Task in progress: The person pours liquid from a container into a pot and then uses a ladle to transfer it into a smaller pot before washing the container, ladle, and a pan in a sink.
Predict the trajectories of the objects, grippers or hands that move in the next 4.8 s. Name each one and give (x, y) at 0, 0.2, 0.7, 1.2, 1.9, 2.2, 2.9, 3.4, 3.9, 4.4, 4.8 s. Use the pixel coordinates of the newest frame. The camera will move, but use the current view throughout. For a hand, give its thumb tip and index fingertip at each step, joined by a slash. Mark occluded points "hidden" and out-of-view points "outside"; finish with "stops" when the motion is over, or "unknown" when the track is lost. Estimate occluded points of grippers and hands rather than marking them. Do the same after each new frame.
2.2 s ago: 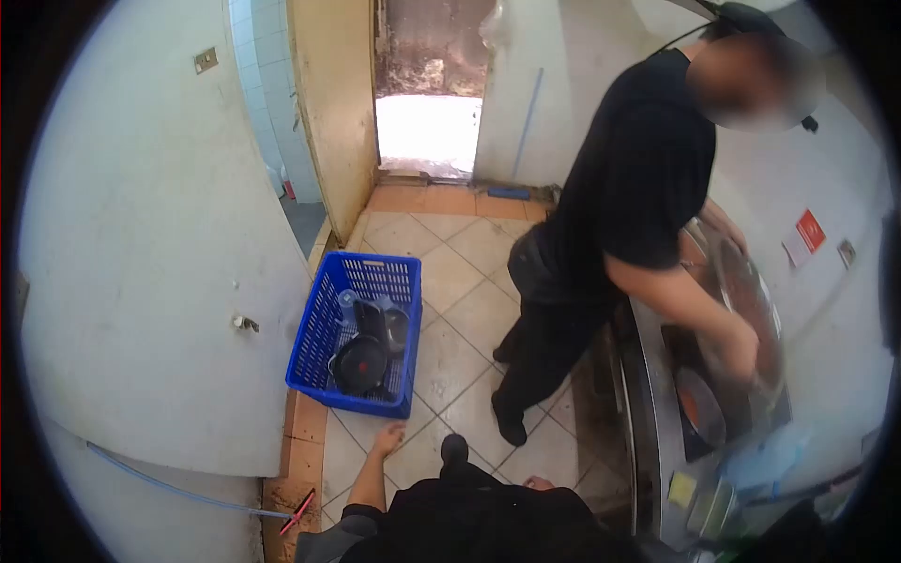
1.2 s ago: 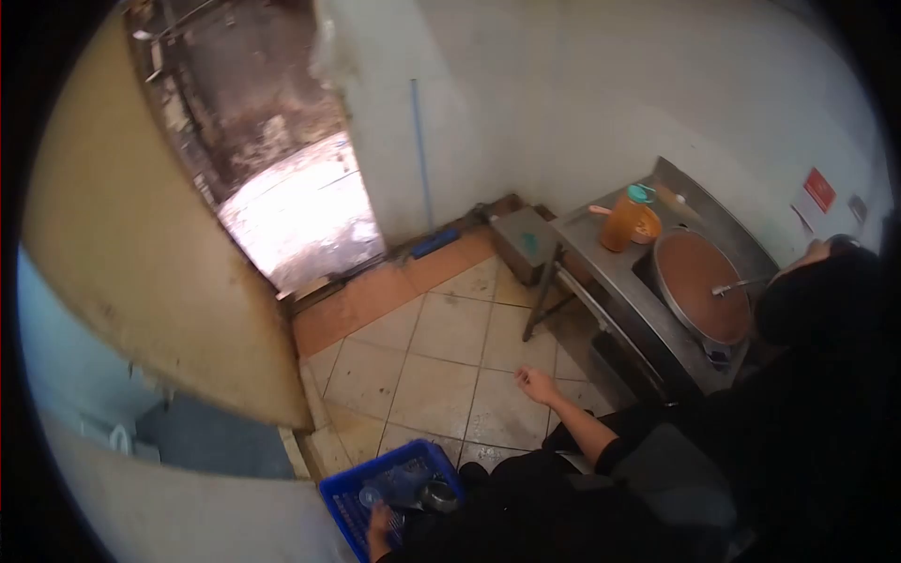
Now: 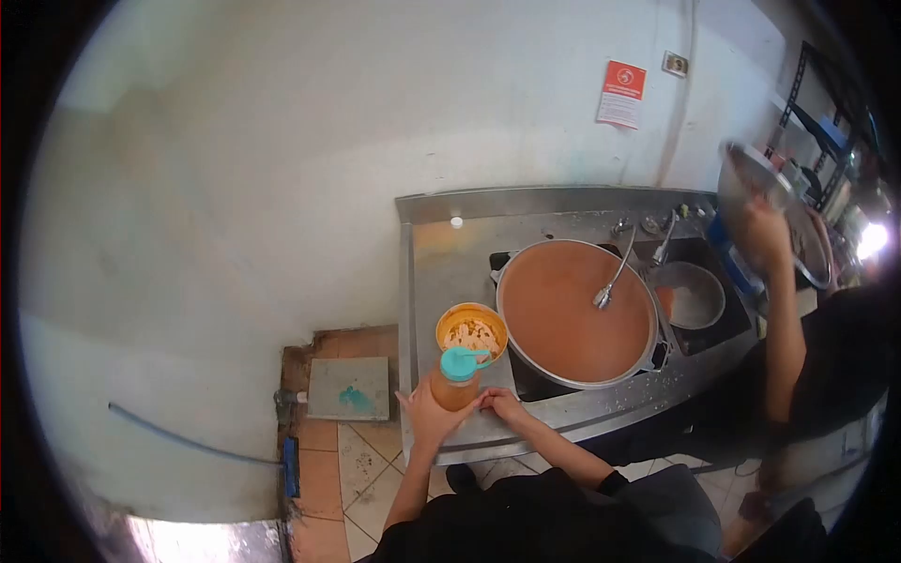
bottle with teal lid: (455, 381) (438, 406) (390, 410) (425, 407) (427, 413) (431, 413) (432, 345) stops
small pink saucepan: (472, 334) (471, 335) (478, 336) (582, 314) (598, 294) (604, 278) (562, 325) (551, 334) (511, 378) (499, 391) (498, 385)
left hand: (477, 408)/(438, 372) (454, 424)/(436, 397) (408, 427)/(387, 404) (447, 425)/(412, 401) (454, 432)/(416, 409) (462, 430)/(420, 403) (416, 402)/(372, 393) (409, 436)/(381, 421) (419, 433)/(391, 416) stops
right hand: (478, 397)/(474, 396) (459, 373)/(451, 380) (491, 377)/(488, 383) (588, 346)/(591, 344) (609, 335)/(613, 323) (627, 330)/(631, 304) (574, 363)/(573, 361) (566, 390)/(563, 379) (529, 435)/(527, 425) (520, 440)/(512, 433) (525, 427)/(514, 421)

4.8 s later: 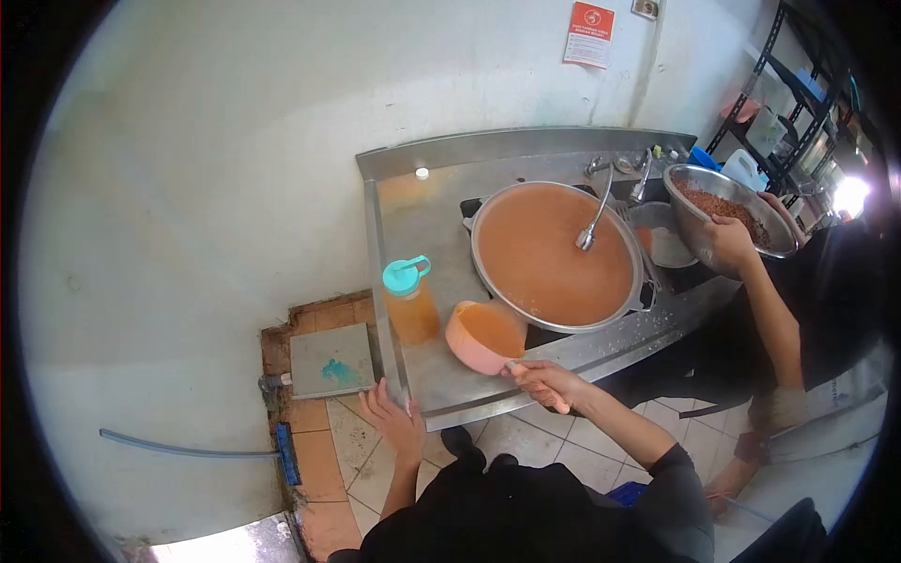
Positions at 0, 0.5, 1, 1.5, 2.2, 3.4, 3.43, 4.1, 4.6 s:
small pink saucepan: (486, 338) (502, 314) (552, 254) (531, 276) (506, 331) (533, 261) (538, 261) (533, 270) (508, 328)
right hand: (520, 380)/(507, 375) (534, 343)/(514, 357) (570, 289)/(573, 284) (552, 309)/(553, 310) (550, 374)/(545, 370) (562, 303)/(561, 294) (565, 299)/(564, 291) (561, 309)/(558, 307) (552, 373)/(546, 363)

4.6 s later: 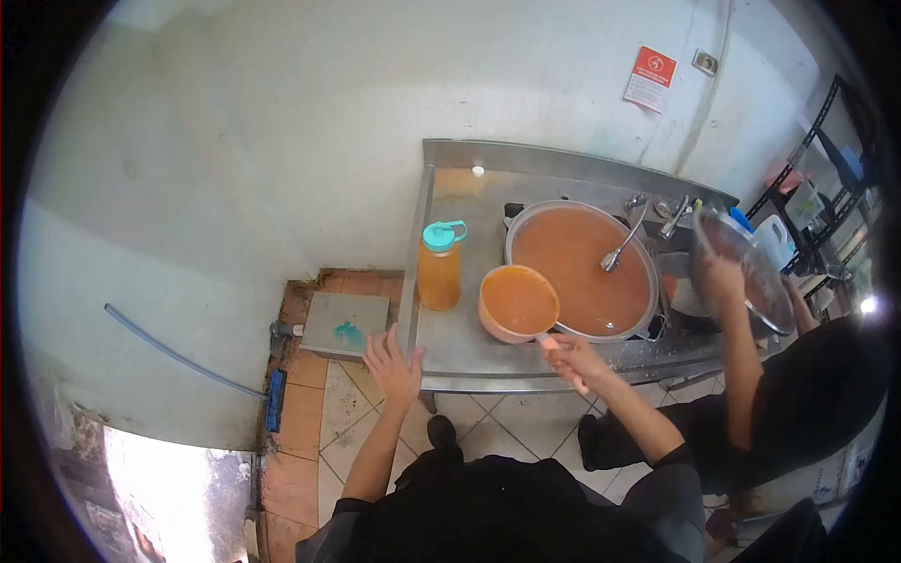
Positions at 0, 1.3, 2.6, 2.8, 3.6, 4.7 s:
small pink saucepan: (518, 304) (574, 247) (522, 303) (501, 321) (520, 305) (550, 272)
right hand: (548, 355)/(545, 347) (593, 294)/(592, 283) (552, 352)/(548, 346) (530, 364)/(526, 361) (551, 338)/(531, 342) (577, 308)/(573, 307)

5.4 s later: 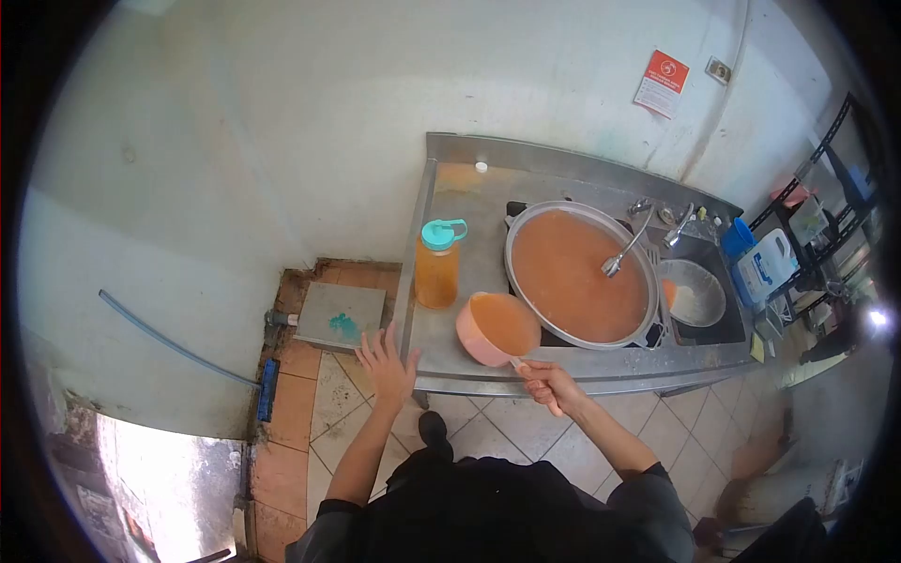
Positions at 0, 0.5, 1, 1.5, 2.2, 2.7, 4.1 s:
small pink saucepan: (497, 329) (511, 311) (567, 259) (548, 280) (532, 297) (492, 331) (555, 269)
right hand: (526, 371)/(520, 370) (537, 352)/(515, 352) (587, 296)/(589, 284) (568, 319)/(564, 315) (559, 351)/(560, 333) (516, 383)/(517, 365) (571, 307)/(574, 294)

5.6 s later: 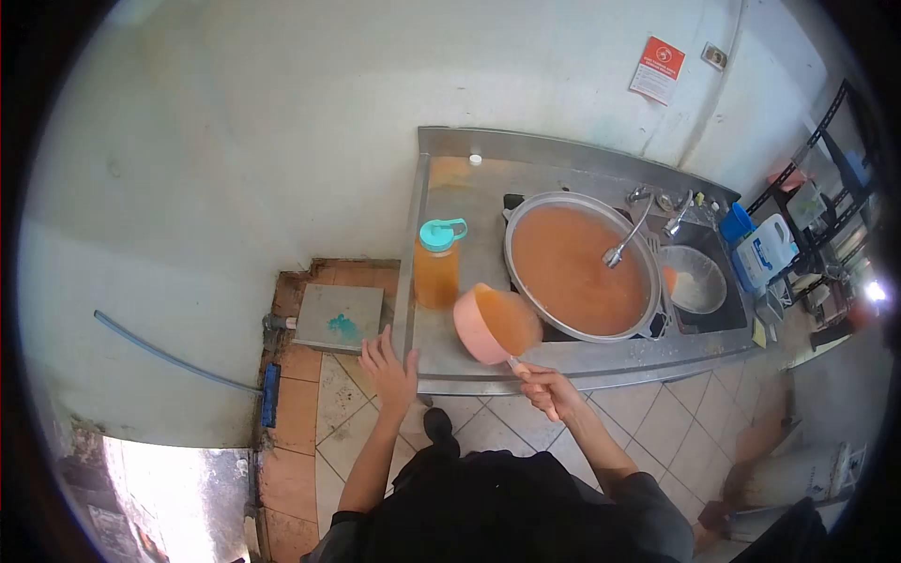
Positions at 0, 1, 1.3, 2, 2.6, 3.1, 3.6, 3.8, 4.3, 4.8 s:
small pink saucepan: (493, 324) (581, 250) (561, 273) (540, 263) (493, 320) (513, 294) (588, 254) (578, 273) (562, 268) (518, 305)
right hand: (528, 376)/(516, 370) (595, 286)/(600, 285) (571, 299)/(571, 300) (575, 310)/(569, 308) (522, 367)/(514, 362) (541, 343)/(521, 342) (605, 289)/(609, 280) (595, 300)/(598, 295) (583, 304)/(580, 306) (552, 354)/(547, 344)

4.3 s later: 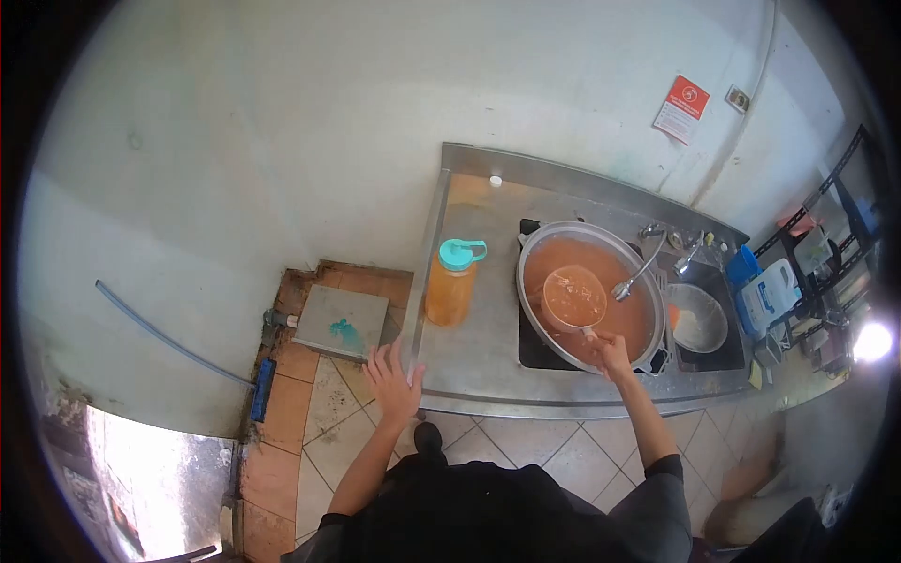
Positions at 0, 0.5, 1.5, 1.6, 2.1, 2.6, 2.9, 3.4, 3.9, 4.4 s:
small pink saucepan: (573, 298) (529, 331) (522, 335) (533, 329) (577, 300) (564, 292) (566, 286) (509, 340) (502, 334) (588, 278)
right hand: (590, 336)/(586, 337) (557, 382)/(552, 372) (536, 380)/(511, 380) (549, 376)/(524, 374) (588, 333)/(592, 322) (578, 336)/(577, 334) (587, 341)/(585, 331) (534, 394)/(531, 379) (525, 385)/(514, 383) (598, 322)/(590, 324)

